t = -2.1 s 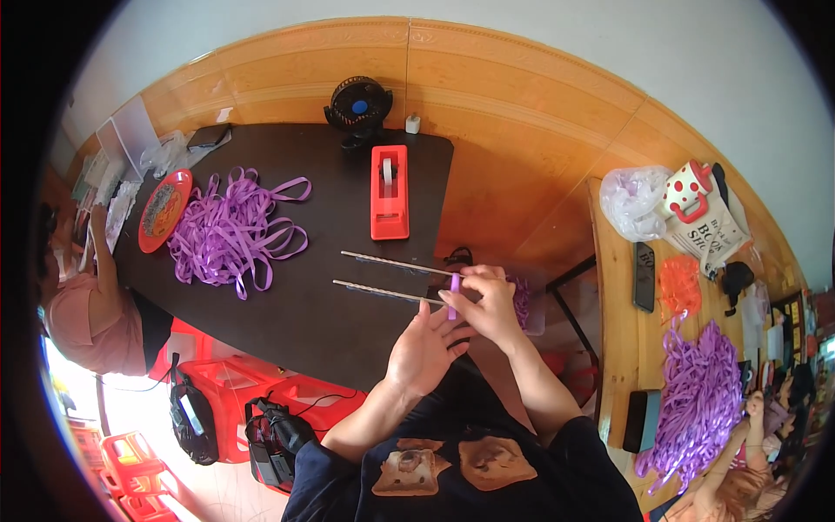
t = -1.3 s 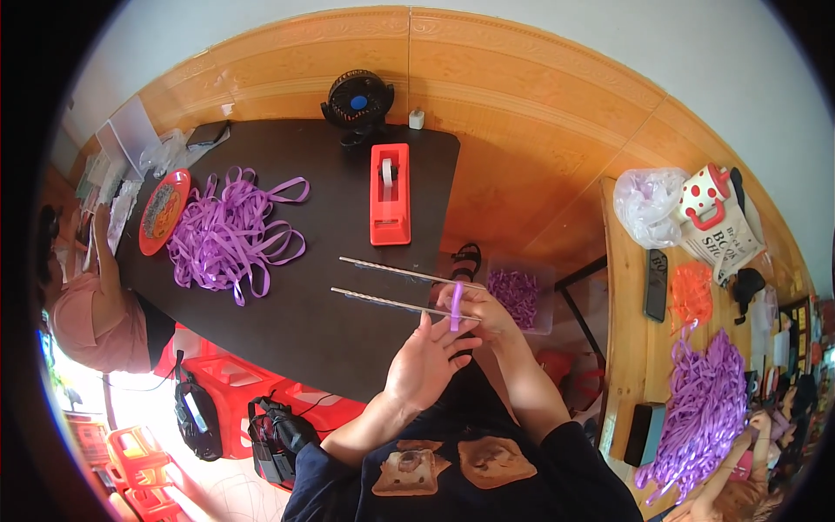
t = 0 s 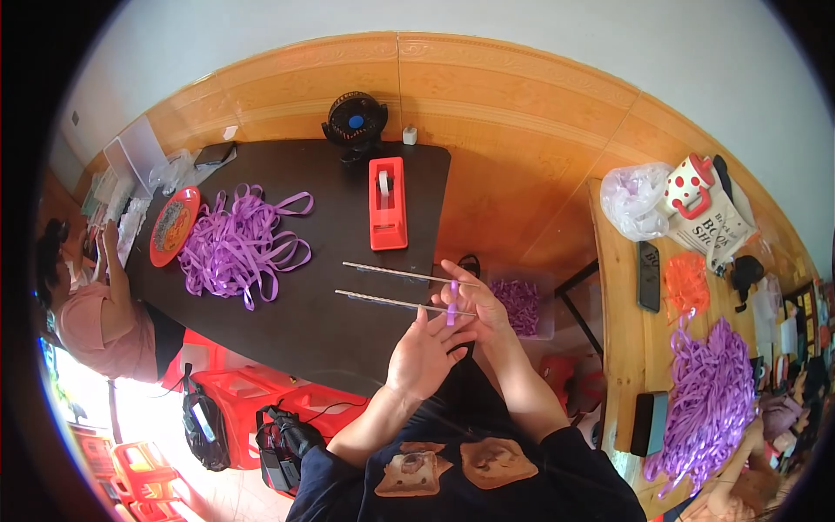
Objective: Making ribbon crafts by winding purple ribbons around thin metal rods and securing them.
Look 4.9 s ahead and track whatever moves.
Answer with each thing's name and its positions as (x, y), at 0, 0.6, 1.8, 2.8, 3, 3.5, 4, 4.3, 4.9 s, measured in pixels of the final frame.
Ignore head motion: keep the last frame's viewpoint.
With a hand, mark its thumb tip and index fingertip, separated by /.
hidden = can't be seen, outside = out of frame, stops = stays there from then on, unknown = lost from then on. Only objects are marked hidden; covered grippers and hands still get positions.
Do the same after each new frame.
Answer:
purple ribbon loop: hidden hidden (282, 293) (422, 333) (435, 321) (442, 307) (443, 311) (447, 317) (470, 325)
tangled purple ribbon strands: hidden hidden (267, 280) (335, 310) (343, 310) (338, 287) (318, 278) (332, 289) (263, 268)
left hand: (419, 310)/(461, 311) (419, 310)/(463, 312) (323, 317)/(322, 309) (315, 318)/(318, 309) (305, 310)/(302, 307) (243, 261)/(242, 245) (184, 221)/(180, 215) (337, 296)/(338, 279) (231, 245)/(220, 231)
right hand: (463, 283)/(445, 266) (452, 298)/(438, 268) (511, 305)/(512, 294) (499, 342)/(491, 332) (510, 327)/(504, 318) (516, 324)/(511, 320) (512, 331)/(503, 330) (512, 333)/(502, 332) (517, 340)/(510, 340)

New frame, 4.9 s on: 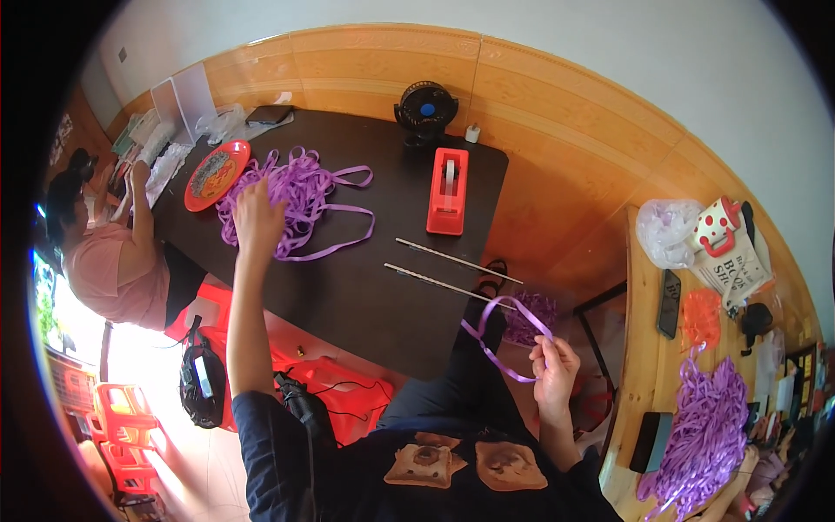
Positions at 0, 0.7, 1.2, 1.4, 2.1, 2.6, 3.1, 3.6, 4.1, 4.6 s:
purple ribbon loop: (506, 320) (556, 344) (549, 353) (522, 362) (522, 372) (518, 373) (516, 372) (520, 364) (521, 344) (500, 325)
tangled purple ribbon strands: (311, 230) (332, 233) stops
left hand: (285, 200)/(276, 184) (530, 403)/(543, 380) (519, 399)/(527, 400) (517, 385)/(525, 383) (510, 379)/(519, 381) (516, 378)/(518, 380) (511, 375)/(514, 384) (517, 370)/(525, 376) (522, 355)/(535, 358) (519, 344)/(540, 320)
right hand: (547, 341)/(541, 340) (583, 335)/(580, 318) (598, 309)/(598, 300) (554, 339)/(557, 326) (535, 372)/(531, 356) (525, 373)/(525, 369) (522, 376)/(523, 368) (532, 365)/(532, 353) (525, 339)/(523, 333) (504, 351)/(501, 351)

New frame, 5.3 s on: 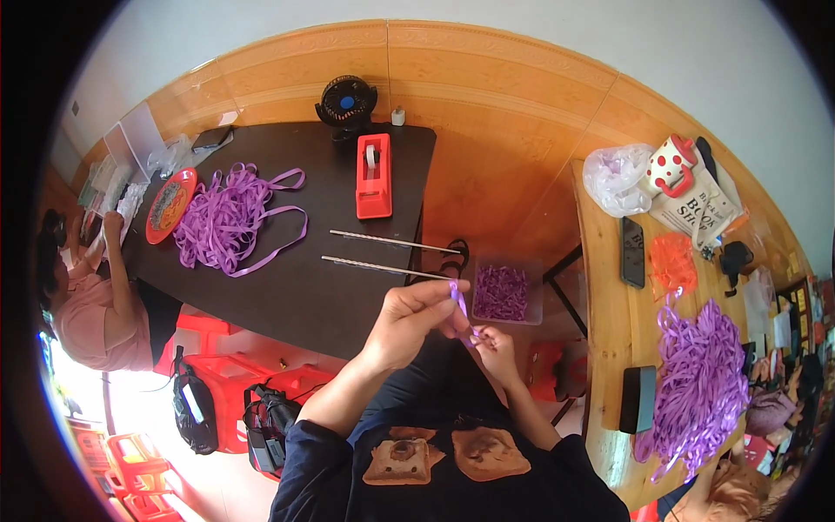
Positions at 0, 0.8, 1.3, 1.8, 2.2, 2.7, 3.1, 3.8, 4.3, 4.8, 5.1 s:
purple ribbon loop: (462, 308) (456, 351) (455, 349) (458, 347) (466, 318) (449, 264) (438, 269) (438, 265) (437, 288) (427, 307) (430, 323)
left hand: (449, 305)/(466, 285) (456, 341)/(473, 338) (457, 346)/(461, 348) (457, 348)/(465, 352) (465, 325)/(469, 325) (449, 286)/(453, 282) (439, 285)/(443, 281) (442, 303)/(448, 298) (439, 321)/(444, 320) (426, 361)/(433, 366) (419, 374)/(424, 377)
right hand: (475, 339)/(475, 335) (468, 343)/(463, 332) (469, 345)/(469, 336) (478, 343)/(471, 329) (482, 298)/(477, 288) (455, 241)/(450, 234) (435, 257)/(432, 250) (432, 228)/(429, 225) (426, 280)/(426, 278) (419, 352)/(418, 349) (430, 367)/(426, 375)

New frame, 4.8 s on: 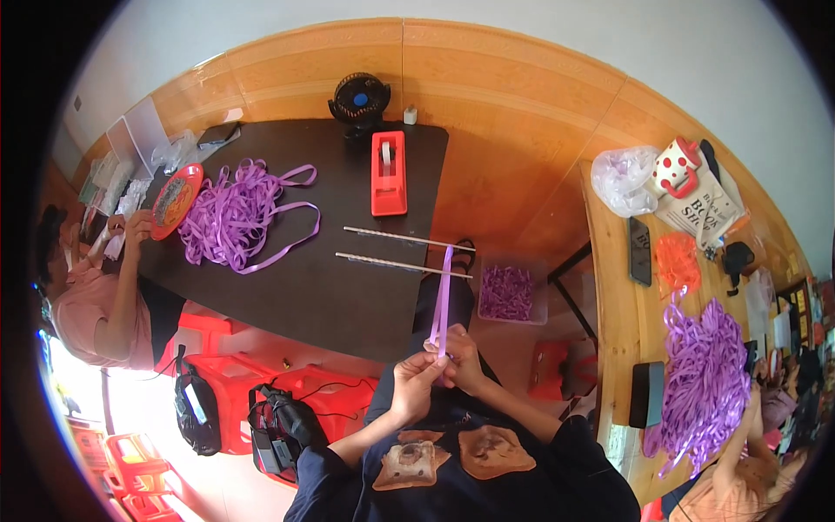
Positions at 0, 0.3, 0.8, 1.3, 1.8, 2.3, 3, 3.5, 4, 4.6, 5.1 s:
purple ribbon loop: (442, 305) (444, 321) (442, 327) (440, 329) (440, 326) (442, 321) (446, 310) (451, 235) (447, 234) (449, 253) (453, 274)
left hand: (441, 360)/(448, 364) (433, 372)/(439, 376) (439, 376)/(443, 380) (440, 355)/(437, 353) (437, 361)/(440, 357) (438, 366)/(439, 361) (417, 349)/(431, 343) (454, 300)/(462, 289) (452, 270)/(456, 263) (451, 263)/(450, 251) (452, 296)/(461, 293)
right hand: (433, 350)/(432, 348) (443, 366)/(439, 373) (427, 403)/(426, 405) (426, 410)/(421, 409) (439, 394)/(435, 391) (448, 324)/(442, 313) (463, 292)/(451, 275) (457, 213)/(449, 224) (452, 221)/(447, 229) (449, 254)/(442, 261) (478, 303)/(474, 305)

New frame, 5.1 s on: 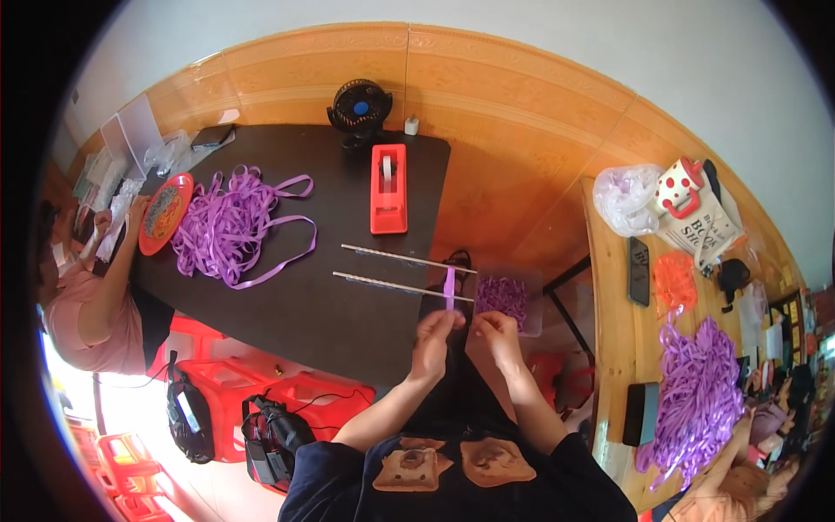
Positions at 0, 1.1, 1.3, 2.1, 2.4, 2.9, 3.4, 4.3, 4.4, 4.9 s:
purple ribbon loop: (450, 292) (453, 271) (456, 268) (464, 285) (450, 313) (452, 322) (448, 321) (462, 259) (460, 263) (455, 291)
left hand: (450, 316)/(459, 313) (441, 309)/(452, 299) (439, 291)/(457, 289) (441, 284)/(455, 283) (436, 311)/(461, 318) (450, 313)/(455, 324) (453, 314)/(450, 325) (441, 306)/(451, 310) (445, 302)/(451, 301) (449, 285)/(450, 275)
right hand: (475, 321)/(471, 323) (465, 238)/(461, 238) (469, 234)/(467, 230) (485, 265)/(483, 265) (470, 364)/(465, 370) (459, 385)/(456, 384) (453, 386)/(450, 385) (475, 217)/(470, 211) (470, 221)/(465, 219) (452, 297)/(450, 291)

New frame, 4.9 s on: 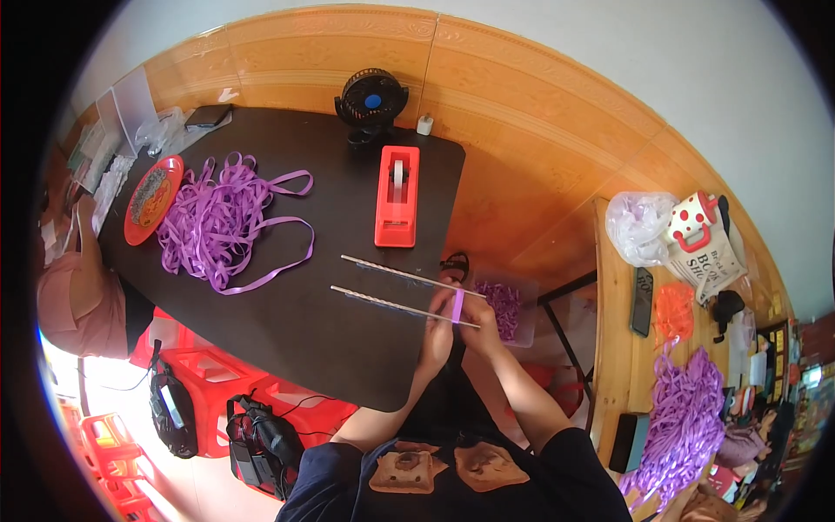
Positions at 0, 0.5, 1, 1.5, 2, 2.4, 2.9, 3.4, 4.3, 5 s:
purple ribbon loop: (458, 307) (453, 323) (450, 337) (448, 336) (449, 331) (449, 329) (447, 332) (449, 333) (460, 284) (458, 288)
left hand: (453, 301)/(455, 290) (448, 353)/(457, 352) (443, 360)/(454, 359) (444, 361)/(455, 359) (443, 360)/(453, 358) (442, 378)/(447, 380) (436, 380)/(439, 382) (435, 394)/(437, 394) (452, 319)/(450, 303) (457, 295)/(453, 275)
right hand: (454, 311)/(452, 305) (441, 382)/(434, 377) (450, 388)/(442, 391) (454, 385)/(442, 391) (444, 389)/(440, 392) (441, 392)/(436, 397) (461, 383)/(460, 374) (445, 385)/(440, 376) (460, 263)/(461, 273) (461, 270)/(457, 274)

